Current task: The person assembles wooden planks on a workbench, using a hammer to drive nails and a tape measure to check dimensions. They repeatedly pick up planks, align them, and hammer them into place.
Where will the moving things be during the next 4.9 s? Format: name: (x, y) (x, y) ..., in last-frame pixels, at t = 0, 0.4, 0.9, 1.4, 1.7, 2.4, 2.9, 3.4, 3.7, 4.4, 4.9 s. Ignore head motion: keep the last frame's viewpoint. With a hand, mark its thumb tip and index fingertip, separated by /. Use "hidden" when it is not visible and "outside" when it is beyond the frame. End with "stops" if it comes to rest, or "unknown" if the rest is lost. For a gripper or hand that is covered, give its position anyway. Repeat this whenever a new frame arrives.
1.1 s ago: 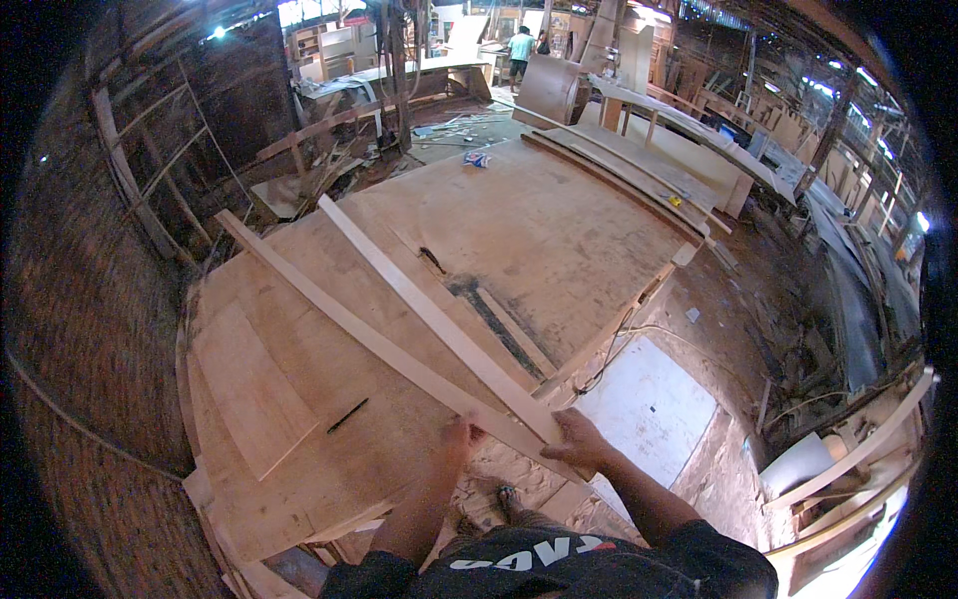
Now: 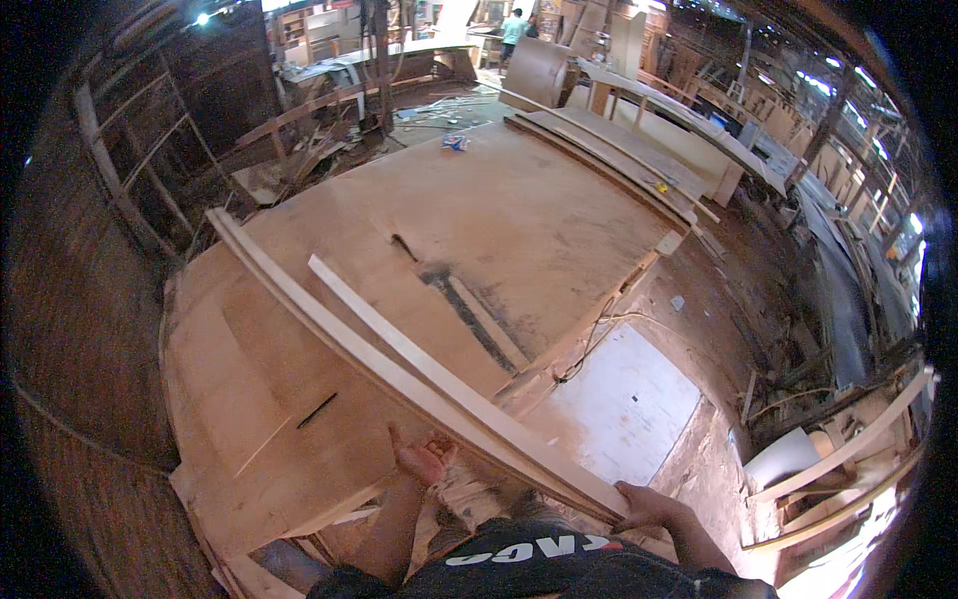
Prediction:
bundle of long thin wooden planks: (419, 392) (599, 381) (702, 340) (717, 231) (737, 182) (746, 171) (717, 155) (708, 158) (701, 167) (693, 162) (693, 162)
left hand: (391, 424)/(441, 428) (445, 394)/(481, 383) (535, 365)/(552, 350) (602, 264)/(617, 261) (651, 225)/(672, 227) (677, 204)/(695, 212) (666, 204)/(672, 208) (685, 251)/(689, 258) (690, 356)/(694, 361) (675, 401)/(675, 403) (690, 452)/(690, 455)
right hand: (610, 534)/(614, 493) (689, 523)/(687, 494) (740, 451)/(735, 429) (754, 388)/(749, 373) (763, 359)/(762, 352) (776, 303)/(774, 303) (758, 282)/(759, 273) (720, 254)/(720, 243) (720, 246)/(717, 233) (696, 272)/(692, 264) (636, 337)/(625, 332)

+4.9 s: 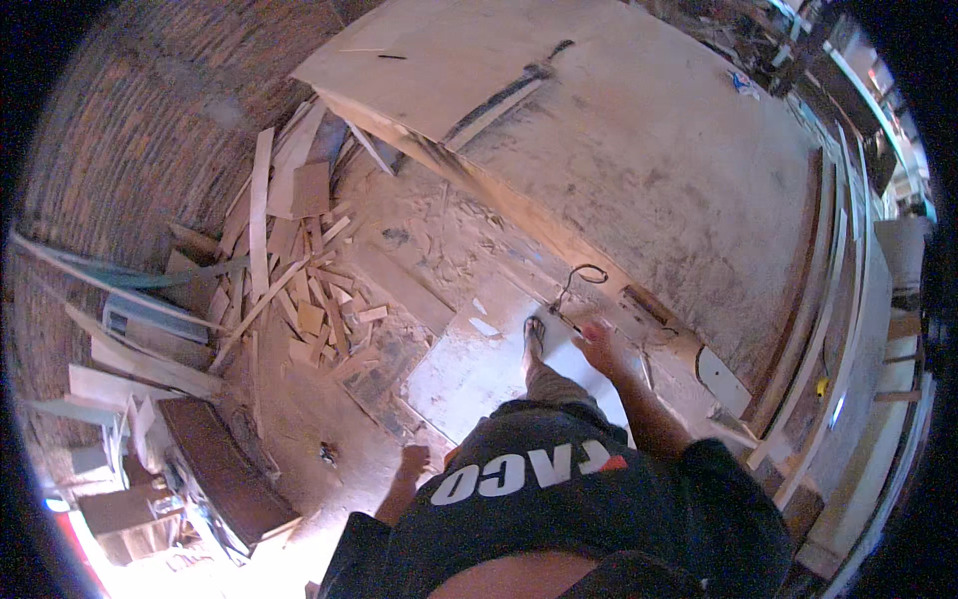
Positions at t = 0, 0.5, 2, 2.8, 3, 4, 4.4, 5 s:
black power cord: (578, 274) (562, 292) (566, 387) (546, 404) (548, 384) (576, 316) (575, 319) (582, 295)
left hand: (433, 443)/(432, 446) (406, 387)/(410, 387) (450, 250)/(448, 260) (474, 277)/(471, 280) (438, 266)/(436, 268) (427, 274)/(425, 277) (425, 287)/(420, 287) (363, 281)/(362, 282)
right hand: (575, 340)/(584, 326) (561, 281)/(569, 281) (526, 482)/(519, 483) (576, 546)/(576, 537) (602, 484)/(598, 481) (620, 318)/(616, 320) (628, 327)/(625, 324) (555, 323)/(559, 323)

